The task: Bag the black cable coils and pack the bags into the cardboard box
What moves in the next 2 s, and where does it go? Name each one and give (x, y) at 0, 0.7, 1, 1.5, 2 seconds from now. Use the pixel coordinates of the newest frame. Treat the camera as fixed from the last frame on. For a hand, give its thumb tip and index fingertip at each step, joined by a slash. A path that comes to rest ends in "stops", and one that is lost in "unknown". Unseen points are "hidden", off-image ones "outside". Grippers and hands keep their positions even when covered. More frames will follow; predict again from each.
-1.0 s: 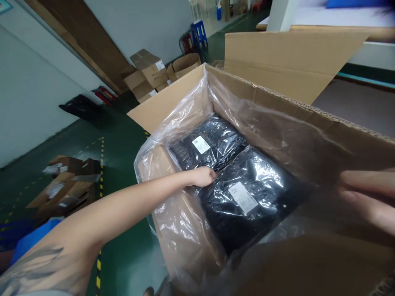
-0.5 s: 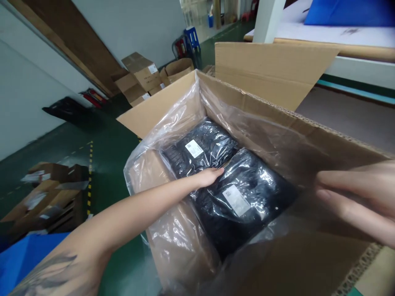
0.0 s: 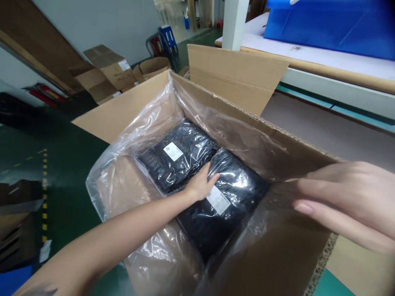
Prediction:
bag of black cable coils: (222, 202) (221, 200) (222, 202) (218, 201) (209, 193)
left hand: (219, 175)/(211, 161) (252, 208)/(253, 181) (253, 184)/(243, 159) (251, 187)/(236, 163) (258, 212)/(255, 191)
right hand: (299, 204)/(319, 213) (303, 206)/(325, 221) (298, 202)/(323, 220) unknown

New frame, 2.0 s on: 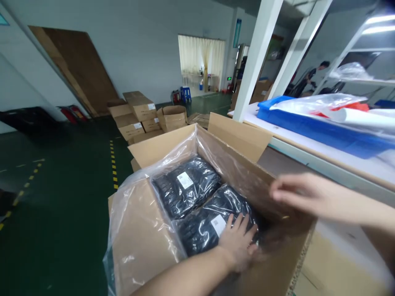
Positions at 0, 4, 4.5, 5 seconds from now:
flat cardboard divider sheet: (336, 267) (181, 244) (160, 239) (162, 245)
left hand: (262, 248)/(258, 227) outside outside outside
right hand: (279, 212)/(281, 214) (277, 249)/(231, 205) (209, 249)/(208, 219) unknown

